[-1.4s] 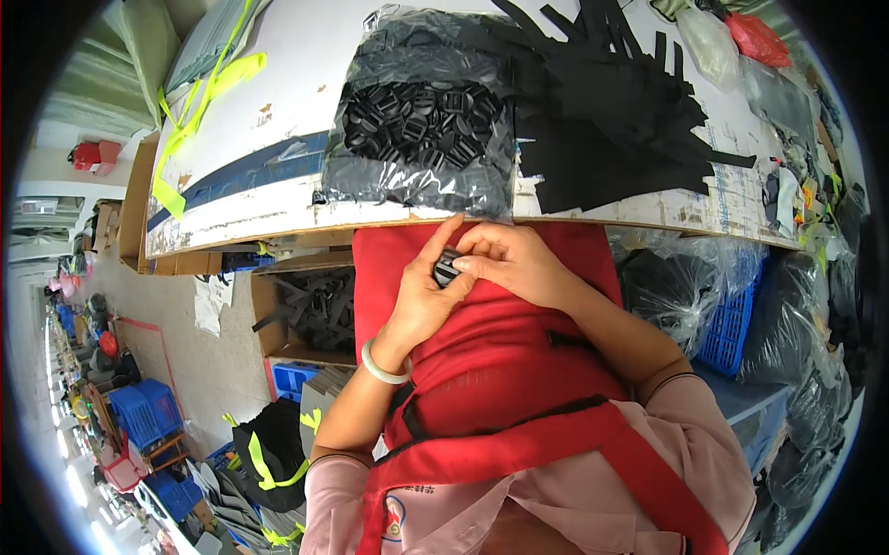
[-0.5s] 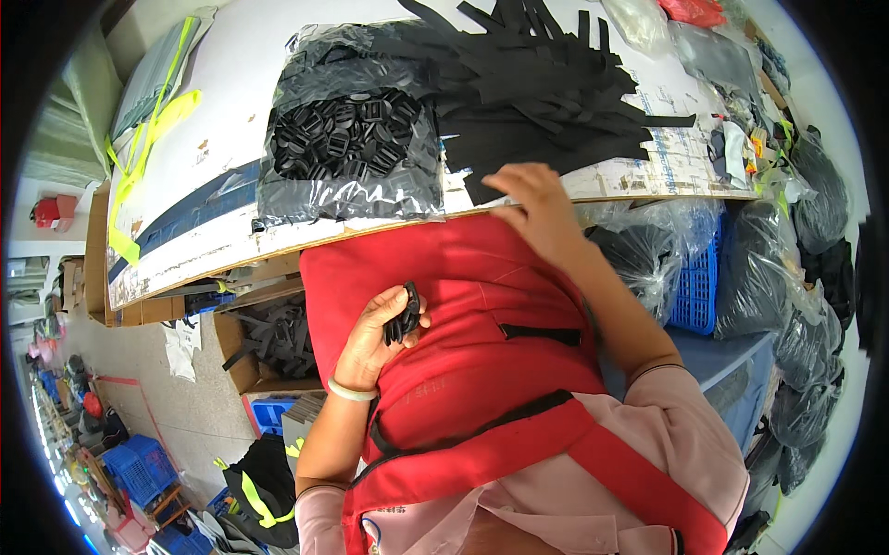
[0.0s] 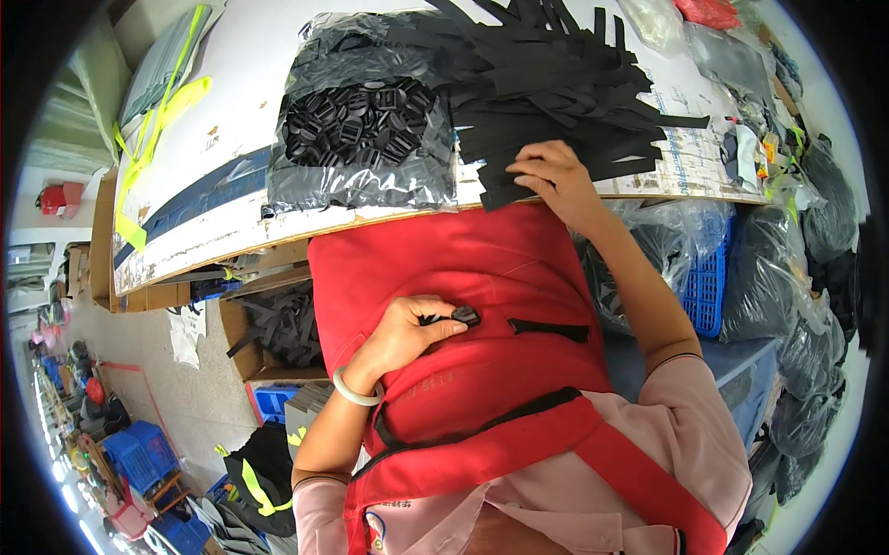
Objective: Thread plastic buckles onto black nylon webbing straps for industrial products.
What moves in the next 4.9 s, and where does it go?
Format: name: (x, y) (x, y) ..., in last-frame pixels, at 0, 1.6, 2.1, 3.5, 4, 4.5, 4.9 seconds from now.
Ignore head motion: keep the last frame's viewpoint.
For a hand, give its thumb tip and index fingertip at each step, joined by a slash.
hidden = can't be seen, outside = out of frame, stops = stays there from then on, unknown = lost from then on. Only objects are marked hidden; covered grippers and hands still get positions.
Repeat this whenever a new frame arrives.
handful of black plastic buckles: (432, 321) (410, 338) (415, 335) (443, 305) (430, 297) (404, 280) (409, 288)
black plastic buckle: (467, 316) (430, 306) (431, 301) (457, 258) (439, 250) (421, 249) (424, 255)
black webbing strap: (503, 193) (502, 300) (513, 286) (488, 272) (473, 285) (460, 287) (441, 264)
black webbing strap: hidden (629, 188) hidden (535, 231) stops
left hand: (461, 326)/(463, 319) (427, 315)/(432, 312) (428, 310)/(432, 311) (454, 266)/(463, 269) (439, 260)/(443, 256) (428, 262)/(429, 254) (433, 268)/(435, 260)
right hand: (524, 185)/(519, 171) (521, 238)/(522, 218) (539, 213)/(546, 206) (475, 276)/(475, 263) (468, 240)/(464, 241) (458, 237)/(461, 240) (434, 252)/(435, 252)

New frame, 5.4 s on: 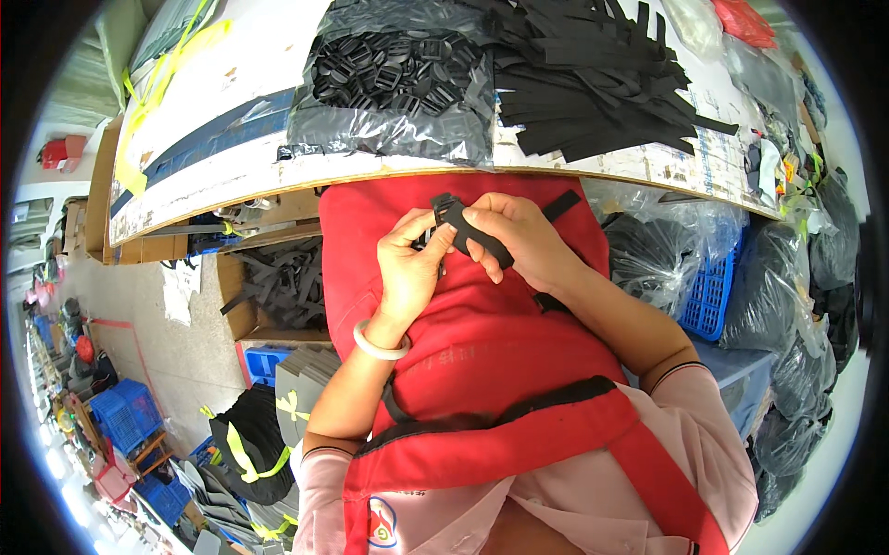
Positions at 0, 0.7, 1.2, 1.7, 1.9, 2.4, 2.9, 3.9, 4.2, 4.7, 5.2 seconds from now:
handful of black plastic buckles: (422, 243) hidden hidden (424, 272) (429, 276) (426, 274) (425, 267) (418, 266) (419, 277) (391, 277) (404, 284)
black plastic buckle: (444, 210) (449, 211) (447, 223) (445, 232) (449, 232) (447, 229) (457, 233) (450, 236) (455, 243) (435, 228) hidden
black webbing strap: (482, 241) (474, 240) (478, 249) (459, 255) (461, 255) (460, 240) (467, 248) (443, 223) (448, 231) (429, 248) hidden
left hand: (454, 229)/(454, 215) (442, 227)/(443, 212) (444, 236)/(445, 217) (429, 230)/(448, 227) (439, 232)/(451, 230) (441, 236)/(446, 232) (454, 243)/(455, 236) (435, 240)/(434, 226) (439, 248)/(440, 238) (393, 234)/(398, 228) (384, 246)/(373, 214)
right hand: (471, 211)/(470, 230) (466, 203)/(451, 197) (465, 211)/(452, 211) (466, 234)/(460, 229) (464, 239)/(459, 232) (481, 246)/(494, 246) (484, 255)/(499, 260) (469, 234)/(460, 220) (470, 256)/(460, 239) (472, 245)/(477, 234) (322, 266)/(306, 238)

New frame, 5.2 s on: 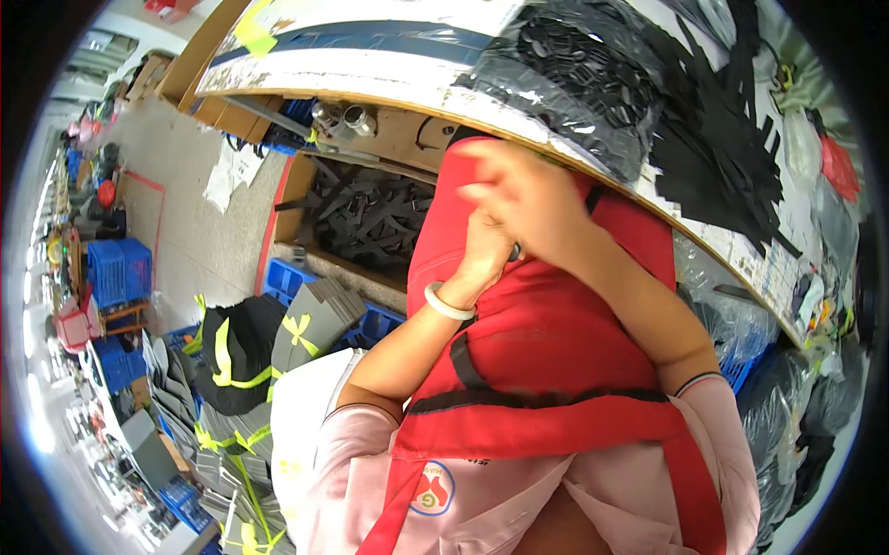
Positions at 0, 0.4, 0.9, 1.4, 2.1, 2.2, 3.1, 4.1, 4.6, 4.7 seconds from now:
handful of black plastic buckles: (513, 251) (520, 226) (513, 237) (512, 234) hidden hidden (520, 246) (494, 275) (492, 256) (502, 263)
black webbing strap: (593, 198) (553, 211) (559, 235) (550, 245) (545, 222) (544, 215) (544, 223) hidden hidden hidden
black plastic buckle: hidden hidden (555, 229) (541, 203) (550, 208) (552, 210) (553, 212) hidden hidden hidden
black plastic buckle: hidden hidden hidden hidden hidden hidden hidden (500, 262) (528, 245) (539, 240)
left hand: (516, 208)/(509, 177) (552, 237)/(533, 181) (544, 251)/(545, 204) (538, 211)/(539, 204) (542, 223)/(547, 208) (542, 227)/(547, 213) (544, 216)/(547, 205) (494, 229)/(509, 226) (503, 217)/(523, 230) (517, 232)/(530, 240)
right hand: (470, 195)/(467, 162) (555, 209)/(552, 212) (562, 224)/(557, 233) (572, 219)/(562, 228) (573, 204)/(560, 208) (573, 204)/(560, 207) (564, 221)/(566, 230) (504, 251)/(498, 254) (539, 249)/(539, 255) (551, 243)/(548, 249)

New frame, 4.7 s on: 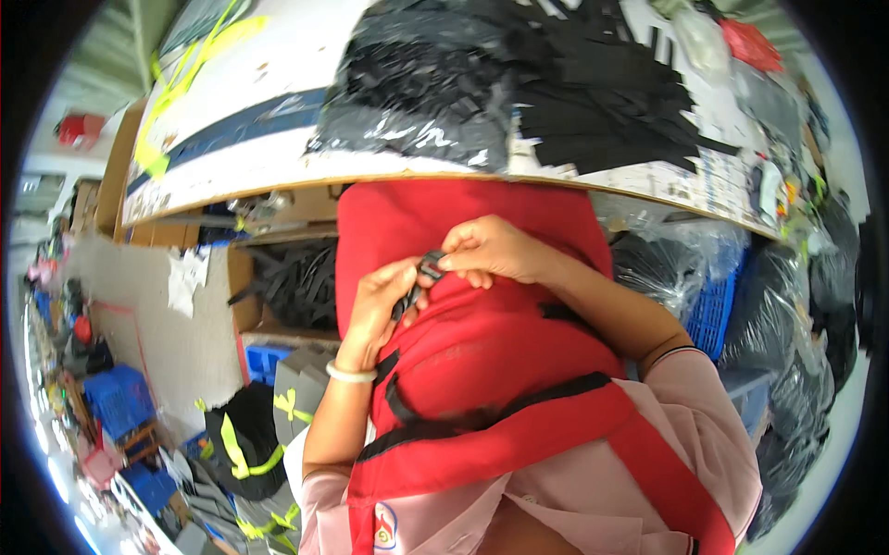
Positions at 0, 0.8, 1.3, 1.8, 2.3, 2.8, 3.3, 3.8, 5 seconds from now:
handful of black plastic buckles: (406, 300) (421, 278) (435, 279) (432, 278) (428, 276) (419, 274) (402, 303) (342, 310) (413, 281)
black plastic buckle: (432, 265) (425, 235) (453, 232) (443, 229) (447, 229) (442, 232) (430, 258) hidden hidden
black webbing strap: hidden (538, 150) (497, 280) (484, 270) (476, 257) (457, 251) (436, 276) hidden hidden
left hand: (407, 266)/(426, 267) (427, 237)/(435, 243) (454, 247)/(460, 243) (443, 248)/(443, 236) (432, 234)/(442, 234) (437, 242)/(438, 227) (414, 273)/(419, 262) (370, 304)/(321, 258) (410, 246)/(423, 258)
right hand: (442, 264)/(445, 269) (552, 162)/(551, 148) (468, 246)/(460, 259) (461, 223)/(451, 231) (471, 237)/(469, 233) (461, 229)/(465, 219) (441, 241)/(441, 255) (400, 284)/(398, 284) (543, 156)/(541, 145)

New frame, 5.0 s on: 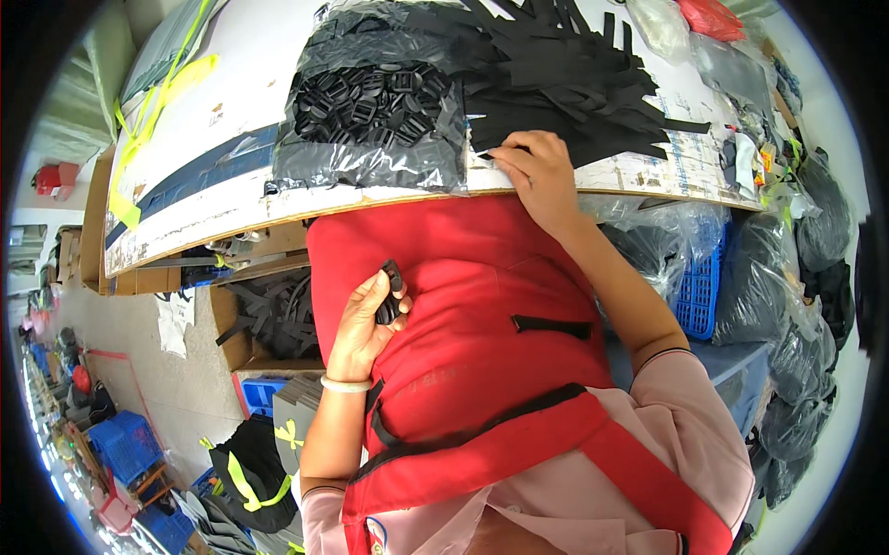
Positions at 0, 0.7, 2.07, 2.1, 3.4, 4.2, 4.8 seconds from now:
handful of black plastic buckles: (386, 308) (396, 312) (394, 304) (393, 305) (316, 368) (369, 303) (391, 304)
black plastic buckle: (392, 275) (409, 275) (407, 272) (408, 272) (328, 338) hidden hidden
black webbing strap: (497, 153) (483, 190) (450, 298) (445, 296) (369, 310) hidden hidden
left hand: (379, 273)/(393, 284) (399, 277)/(408, 289) (390, 270)/(404, 270) (390, 268)/(404, 267) (311, 331)/(314, 318) (393, 300)/(378, 256) (389, 270)/(402, 284)
right hand: (503, 165)/(500, 154) (492, 189)/(485, 179) (417, 271)/(410, 275) (419, 270)/(412, 271) (415, 241)/(416, 248) (405, 264)/(409, 288) (504, 195)/(502, 180)

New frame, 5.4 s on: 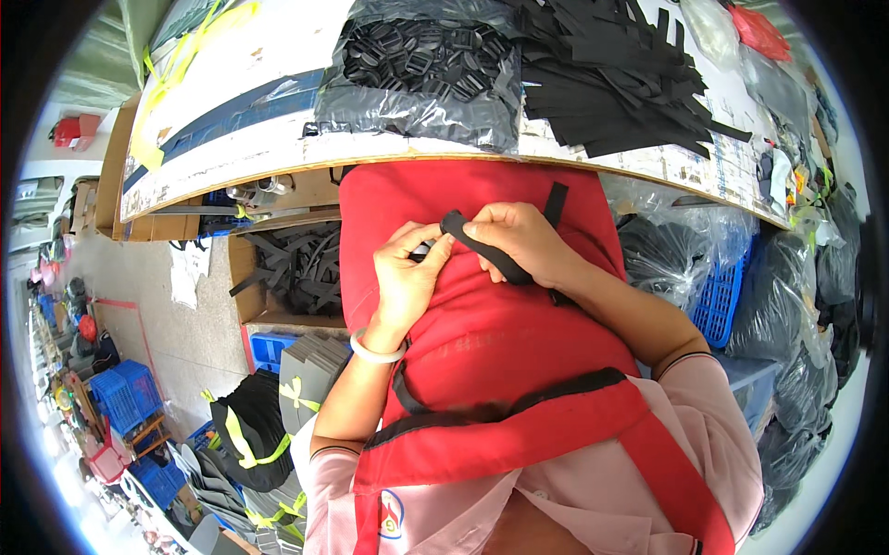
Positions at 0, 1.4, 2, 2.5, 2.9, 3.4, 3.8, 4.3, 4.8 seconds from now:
handful of black plastic buckles: (420, 253) (426, 274) (298, 331) (410, 290) (421, 283) (436, 275) (417, 255) (414, 255) (432, 274)
black webbing strap: (500, 259) (451, 230) hidden hidden hidden hidden hidden hidden hidden
black plastic buckle: hidden hidden hidden (440, 241) (472, 267) (464, 255) (449, 224) stops
black webbing strap: hidden hidden hidden hidden hidden (529, 165) (507, 270) (500, 264) (487, 267)
left hand: (450, 241)/(447, 227) (445, 240)/(446, 227) (286, 305)/(268, 278) (419, 255)/(421, 227) (465, 257)/(469, 253) (462, 263)/(469, 252) (452, 237)/(452, 227) (446, 238)/(442, 227) (443, 240)/(446, 224)
right hand: (471, 228)/(473, 245) (465, 224)/(468, 238) (434, 242)/(434, 249) (443, 229)/(445, 246) (490, 214)/(487, 216) (547, 178)/(544, 173) (477, 237)/(478, 251) (469, 228)/(467, 242) (467, 217)/(457, 223)

